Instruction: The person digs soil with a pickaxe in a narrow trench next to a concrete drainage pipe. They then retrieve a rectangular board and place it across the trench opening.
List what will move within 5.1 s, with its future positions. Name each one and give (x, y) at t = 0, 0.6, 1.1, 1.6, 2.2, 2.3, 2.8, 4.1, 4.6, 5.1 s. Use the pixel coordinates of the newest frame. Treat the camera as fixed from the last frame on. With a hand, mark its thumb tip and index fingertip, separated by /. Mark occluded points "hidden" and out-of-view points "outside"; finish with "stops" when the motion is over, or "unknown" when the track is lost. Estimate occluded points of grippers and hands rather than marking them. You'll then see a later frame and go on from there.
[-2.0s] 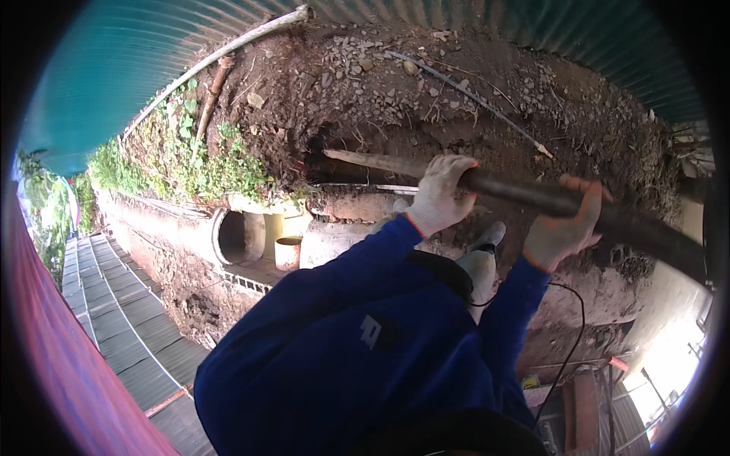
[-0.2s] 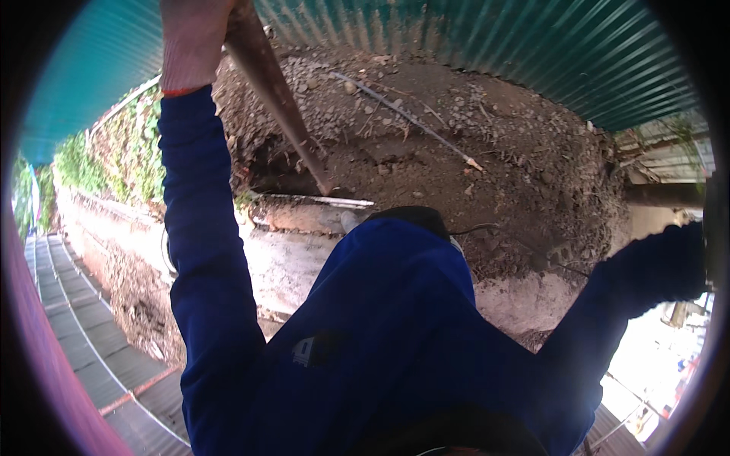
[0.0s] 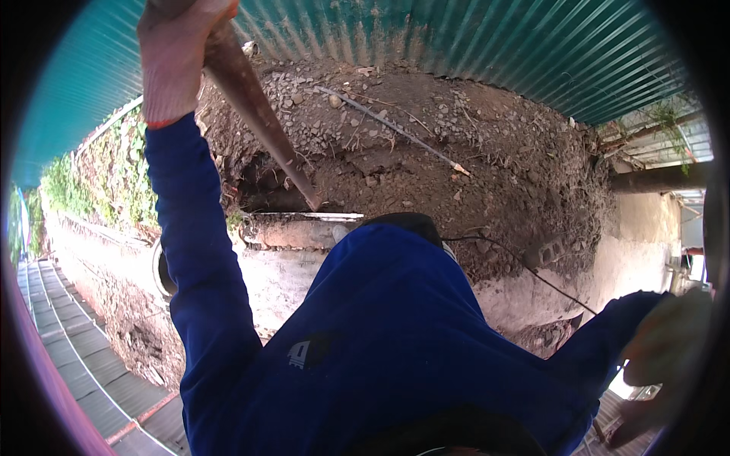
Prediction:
long rusty metal digging bar: (228, 68) (127, 81) (113, 253) (119, 247) (215, 234) (225, 229) (226, 230) (365, 339) stops
left hand: outside (144, 65)/(131, 49) (120, 250)/(60, 187) (119, 261)/(85, 193) (92, 272)/(82, 220) (92, 254)/(80, 203) (123, 254)/(112, 190) (438, 264)/(443, 248) (460, 270)/(462, 258) (453, 263)/(457, 253)
right hand: (598, 444)/(600, 433) (614, 329)/(566, 344) (348, 249)/(356, 246) (391, 262)/(398, 258) (433, 263)/(431, 262) (432, 259)/(427, 259) (455, 242)/(446, 252) (422, 243)/(417, 249) (436, 246)/(432, 252) (479, 280)/(477, 277)

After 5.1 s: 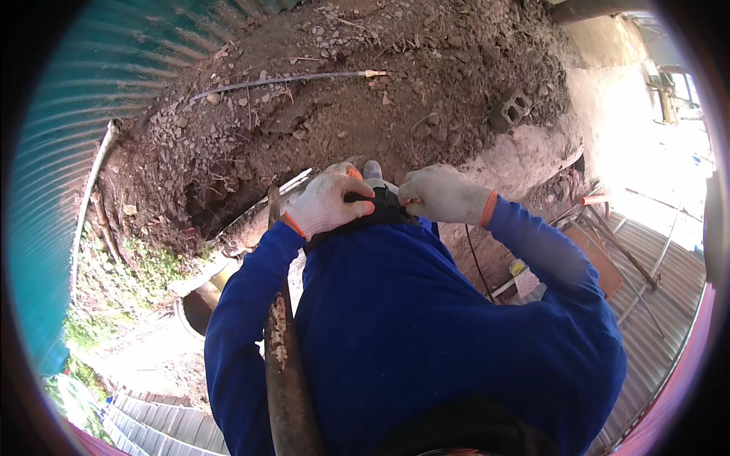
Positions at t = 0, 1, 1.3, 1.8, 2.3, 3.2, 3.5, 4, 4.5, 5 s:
left hand: (368, 209)/(371, 193) (383, 208)/(384, 201) (382, 207)/(384, 199) (384, 208)/(384, 200) (374, 207)/(376, 199) (381, 213)/(388, 208) (377, 208)/(385, 205) (373, 210)/(384, 207) (376, 207)/(382, 204) (373, 206)/(382, 184)
right hand: (412, 209)/(410, 205) (403, 203)/(393, 186) (403, 204)/(391, 193) (434, 224)/(432, 221) (432, 227)/(426, 222) (429, 228)/(425, 220) (428, 235)/(427, 230) (428, 236)/(425, 229) (417, 226)/(411, 213) (425, 216)/(417, 196)

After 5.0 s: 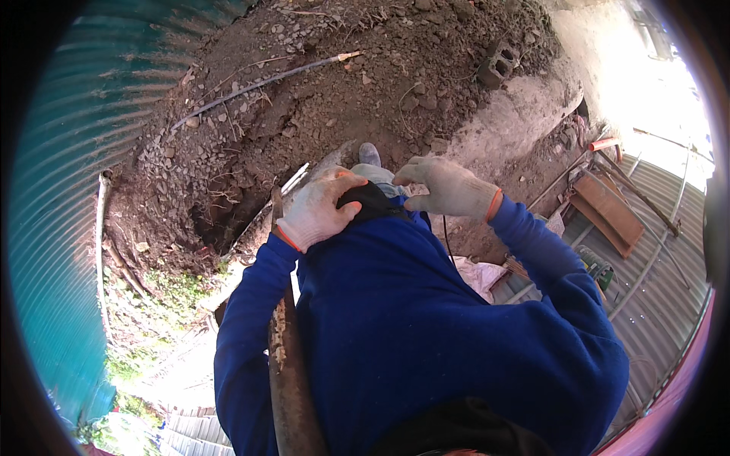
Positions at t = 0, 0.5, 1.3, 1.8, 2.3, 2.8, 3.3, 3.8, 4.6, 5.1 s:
long rusty metal digging bar: (286, 363) (286, 363) (290, 362) (256, 366) (245, 368) (239, 368) stops
left hand: (355, 206)/(361, 181) (350, 208)/(344, 179) outside outside outside outside outside stops
right hand: (411, 206)/(400, 186) (413, 216)/(404, 196) (322, 238)/(313, 230) (327, 237)/(322, 227) (328, 225)/(331, 214) (440, 205)/(437, 205) (434, 213)/(431, 192) (414, 225)/(419, 221) (426, 219)/(425, 214) (422, 221)/(418, 211)

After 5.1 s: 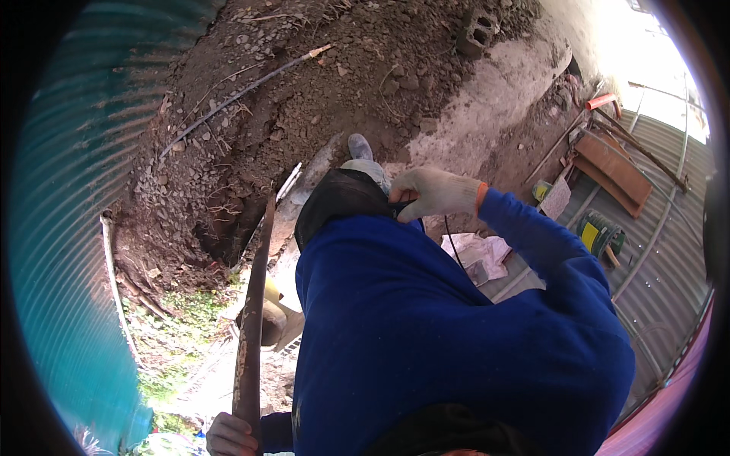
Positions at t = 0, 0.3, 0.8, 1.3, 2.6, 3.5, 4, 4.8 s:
long rusty metal digging bar: (248, 376) (247, 378) (248, 374) (249, 371) (244, 368) (242, 370) (266, 364) (238, 353)
left hand: outside outside outside outside outside outside outside (301, 305)/(302, 266)
right hand: (403, 218)/(399, 207) (400, 215)/(394, 205) (401, 220)/(391, 212) (394, 218)/(395, 210) (396, 227)/(377, 223) (384, 223)/(384, 215) (406, 228)/(393, 220) (332, 195)/(334, 188)

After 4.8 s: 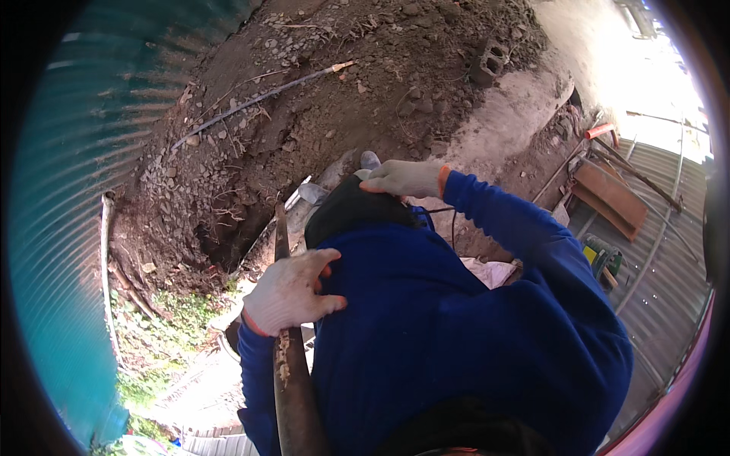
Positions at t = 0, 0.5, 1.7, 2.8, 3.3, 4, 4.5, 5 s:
left hand: (326, 298)/(332, 256) (360, 231)/(369, 181) (349, 244)/(347, 198) (348, 243)/(348, 200) (346, 243)/(347, 199) (343, 247)/(345, 203) (347, 247)/(347, 204) (349, 247)/(348, 203)
right hand: (364, 191)/(362, 188) (359, 196)/(360, 210) (400, 241)/(395, 236) (399, 244)/(386, 234) (399, 246)/(389, 234) (407, 257)/(389, 245) (410, 257)/(389, 250) (413, 254)/(399, 247)

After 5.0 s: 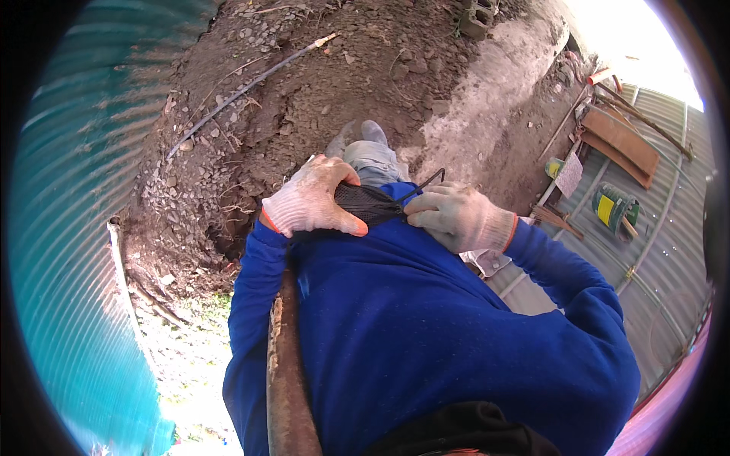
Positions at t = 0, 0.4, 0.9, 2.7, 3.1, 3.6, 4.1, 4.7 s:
long rusty metal digging bar: (284, 359) (284, 359) (284, 359) (201, 415) (211, 430) (239, 441) (113, 313) (324, 140)
left hand: (359, 229)/(351, 182) (361, 217)/(360, 178) (294, 173)/(281, 150) outside outside/(256, 452) outside/(232, 445) (178, 396)/(141, 347) (301, 191)/(283, 188)
right hand: (428, 227)/(412, 222) (391, 207)/(380, 198) (356, 187)/(347, 159) (430, 150)/(439, 148) (453, 157)/(456, 155) (431, 118)/(424, 108) (166, 441)/(108, 411) outside/(91, 342)

